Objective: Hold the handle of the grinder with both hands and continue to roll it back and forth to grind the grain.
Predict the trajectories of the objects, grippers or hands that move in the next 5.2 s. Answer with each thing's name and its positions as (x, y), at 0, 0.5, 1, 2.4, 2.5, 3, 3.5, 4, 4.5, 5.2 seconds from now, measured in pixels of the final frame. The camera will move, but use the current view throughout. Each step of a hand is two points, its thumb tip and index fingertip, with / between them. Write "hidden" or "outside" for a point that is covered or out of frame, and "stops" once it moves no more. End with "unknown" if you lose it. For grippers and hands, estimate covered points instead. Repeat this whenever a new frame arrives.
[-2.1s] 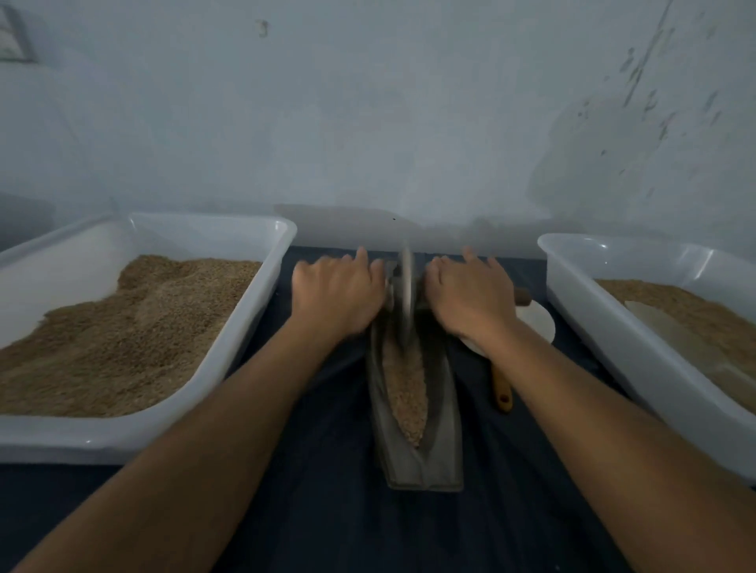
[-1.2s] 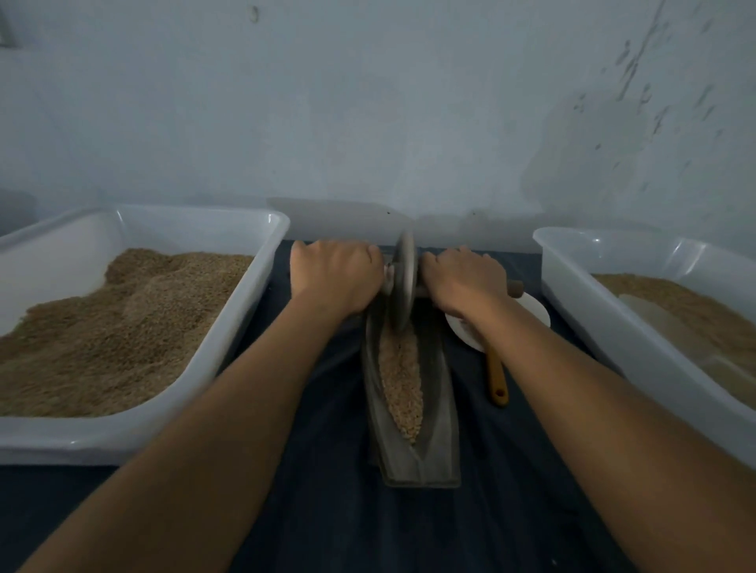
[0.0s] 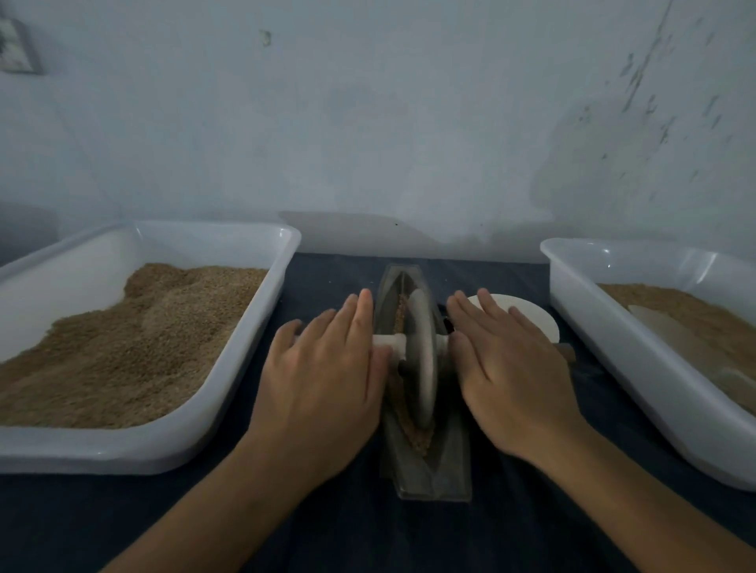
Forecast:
metal grinding wheel with wrapped wooden handle: (422, 353) (414, 296) (415, 328) (417, 328) (413, 354) (415, 297) (416, 352) (402, 311) (415, 308) (414, 339)
left hand: (379, 341)/(359, 301) (373, 262)/(362, 294) (378, 300)/(366, 298) (375, 307)/(364, 317) (377, 351)/(365, 351) (363, 263)/(362, 278) (373, 308)/(359, 312) (364, 288)/(353, 304) (374, 278)/(356, 299) (365, 320)/(353, 335)
right hand: (460, 329)/(449, 297) (449, 271)/(447, 295) (446, 300)/(439, 292) (454, 294)/(444, 322) (457, 313)/(441, 308) (440, 268)/(439, 274) (465, 320)/(455, 316) (440, 273)/(457, 301) (452, 285)/(459, 307) (460, 304)/(466, 336)

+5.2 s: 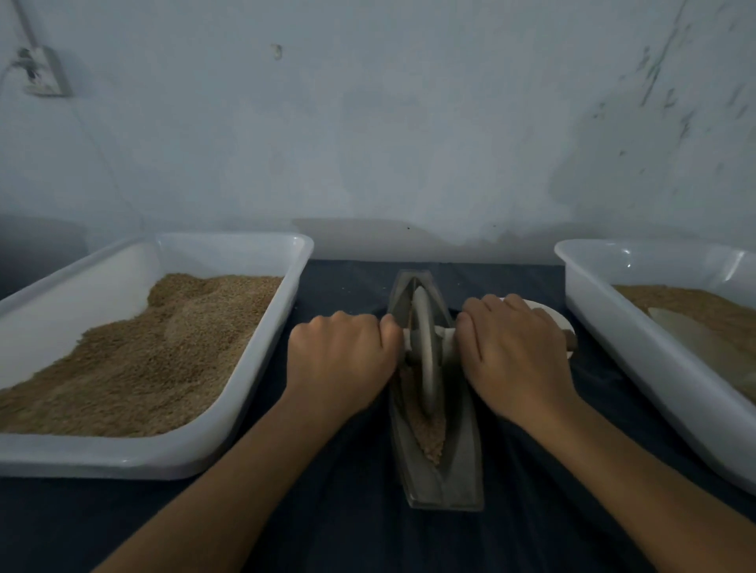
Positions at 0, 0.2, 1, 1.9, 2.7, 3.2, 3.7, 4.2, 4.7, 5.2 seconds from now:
metal grinding wheel with wrapped wooden handle: (425, 345) (425, 310) (421, 322) (424, 320) (427, 331) (423, 324) (423, 315) (421, 331) (425, 309) (428, 339)
left hand: (376, 326)/(365, 341) (380, 277)/(362, 302) (379, 298)/(368, 313) (372, 298)/(364, 312) (375, 304)/(373, 321) (379, 299)/(371, 316) (379, 291)/(369, 308) (372, 304)/(372, 321) (385, 281)/(369, 296) (380, 313)/(372, 335)
right hand: (470, 309)/(477, 341) (463, 283)/(472, 307) (458, 290)/(471, 323) (458, 286)/(474, 324) (462, 303)/(474, 333) (457, 296)/(472, 320) (454, 284)/(470, 310) (459, 304)/(473, 332) (458, 277)/(472, 307) (464, 318)/(477, 342)

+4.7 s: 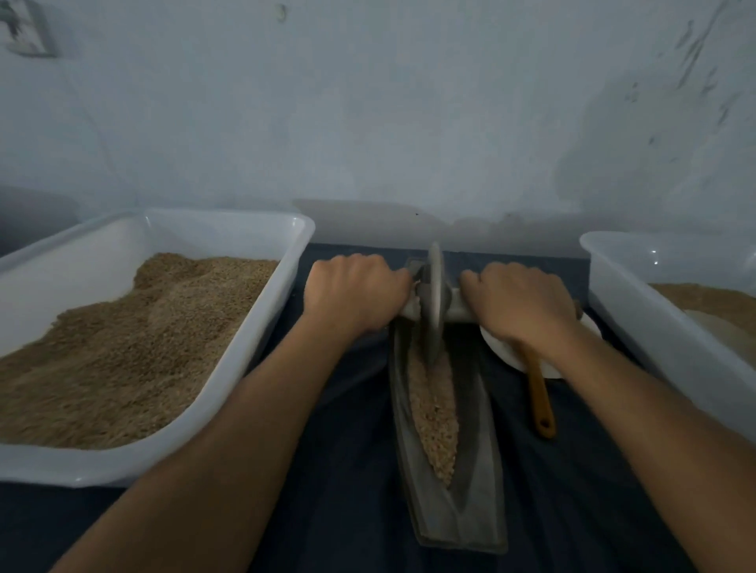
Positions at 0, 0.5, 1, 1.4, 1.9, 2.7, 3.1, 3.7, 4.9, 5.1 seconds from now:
metal grinding wheel with wrapped wooden handle: (435, 302) (439, 338) (430, 301) (430, 324) (437, 308) (441, 343) (426, 290) (449, 351) (433, 318) (432, 292)
left hand: (393, 270)/(374, 287) (387, 307)/(376, 331) (384, 270)/(367, 292) (378, 320)/(369, 323) (400, 277)/(374, 292) (384, 308)/(380, 330) (389, 261)/(369, 288) (400, 313)/(374, 343) (383, 286)/(376, 299) (394, 256)/(372, 282)
right hand: (473, 269)/(488, 302) (481, 315)/(494, 343) (466, 266)/(481, 300) (470, 295)/(487, 324) (476, 280)/(488, 306) (493, 310)/(500, 352) (459, 258)/(477, 285) (495, 320)/(495, 355) (476, 285)/(492, 327) (469, 280)/(473, 289)

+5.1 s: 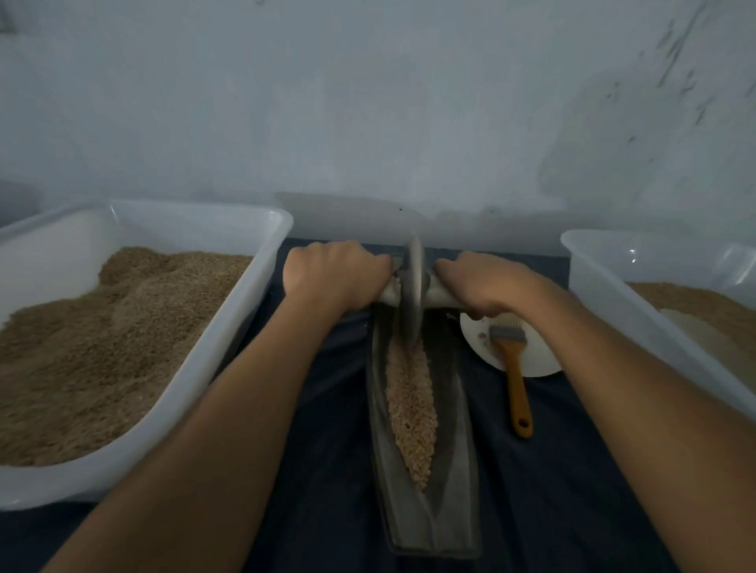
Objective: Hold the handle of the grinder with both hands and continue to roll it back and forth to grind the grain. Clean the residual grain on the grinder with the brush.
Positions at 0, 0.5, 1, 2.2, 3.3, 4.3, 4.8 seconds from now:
metal grinding wheel with wrapped wooden handle: (413, 289) (425, 348) (409, 289) (417, 322) (374, 303) (351, 289) (352, 289)
orange-handled brush: (513, 364) (513, 364) (513, 364) (513, 364) (509, 336) (438, 307) (433, 292)
left hand: (374, 253)/(352, 279) (367, 310)/(346, 348) (374, 259)/(351, 283) (358, 308)/(352, 320) (327, 284)/(320, 339) (320, 301)/(322, 314) (321, 292)/(328, 324)
right hand: (451, 277)/(455, 287) (477, 316)/(482, 358) (450, 272)/(455, 285) (459, 296)/(473, 336) (532, 370)/(507, 350) (460, 265)/(462, 278) (458, 250)/(461, 262)

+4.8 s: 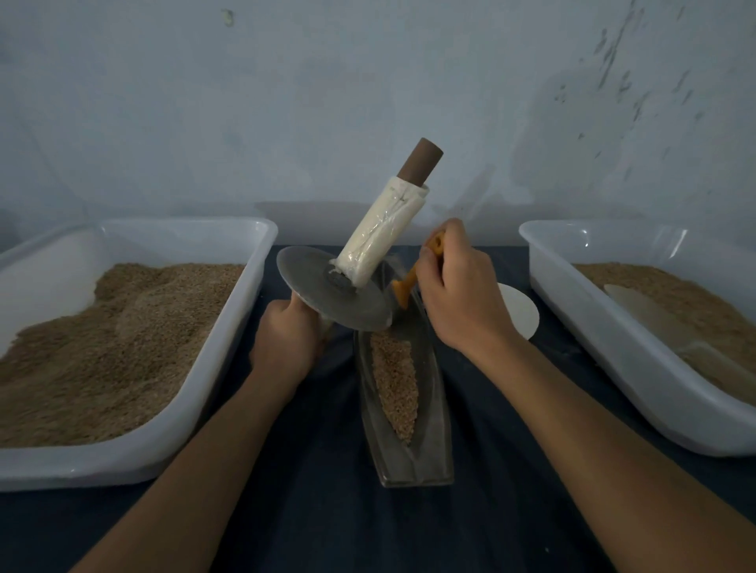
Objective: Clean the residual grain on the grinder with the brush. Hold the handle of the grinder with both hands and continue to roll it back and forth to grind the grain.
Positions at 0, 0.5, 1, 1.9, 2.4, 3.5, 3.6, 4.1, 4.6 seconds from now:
metal grinding wheel with wrapped wooden handle: (337, 287) (343, 289) (335, 287) (339, 287) (337, 285) (379, 302) (389, 299) (399, 306) (389, 298)
orange-handled brush: (408, 284) (445, 297) (413, 317) (433, 333) (448, 290) (482, 354) stops
left hand: (310, 292)/(317, 319) (314, 292)/(321, 322) (306, 285)/(316, 314) (307, 284)/(317, 322) (298, 282)/(309, 323) (339, 273)/(319, 327) (348, 264)/(323, 318) (351, 276)/(344, 296) (344, 268)/(328, 294)
right hand: (425, 246)/(428, 256) (472, 207)/(486, 237) (434, 246)/(442, 271) (449, 245)/(458, 276) (494, 216)/(491, 238) (511, 317)/(505, 329) (496, 248)/(490, 261) (443, 279)/(458, 302) (432, 263)/(452, 292)

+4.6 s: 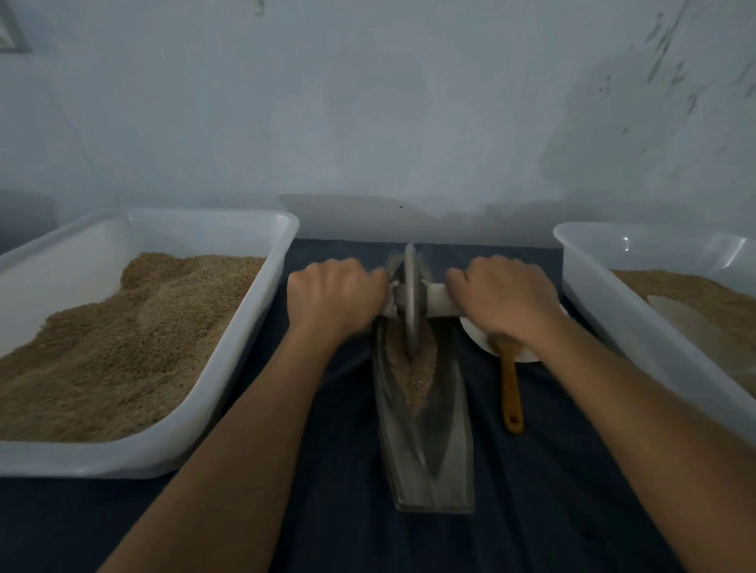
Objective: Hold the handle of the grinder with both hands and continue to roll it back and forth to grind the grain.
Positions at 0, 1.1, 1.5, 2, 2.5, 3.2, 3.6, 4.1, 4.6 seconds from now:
metal grinding wheel with wrapped wooden handle: (411, 300) (407, 300) (418, 330) (413, 315) (418, 292) (416, 319) (410, 302) (414, 306) (414, 333)
left hand: (365, 267)/(348, 293) (357, 273)/(348, 293) (352, 293)/(360, 322) (355, 305)/(353, 323) (375, 254)/(361, 277) (358, 292)/(350, 318) (352, 279)/(350, 301) (358, 280)/(353, 302) (354, 319)/(345, 342)
right hand: (458, 266)/(478, 297) (453, 267)/(474, 293) (476, 298)/(494, 347) (464, 284)/(482, 317) (457, 277)/(470, 292) (470, 286)/(487, 326) (461, 268)/(477, 297) (465, 274)/(477, 300) (474, 299)/(492, 344)

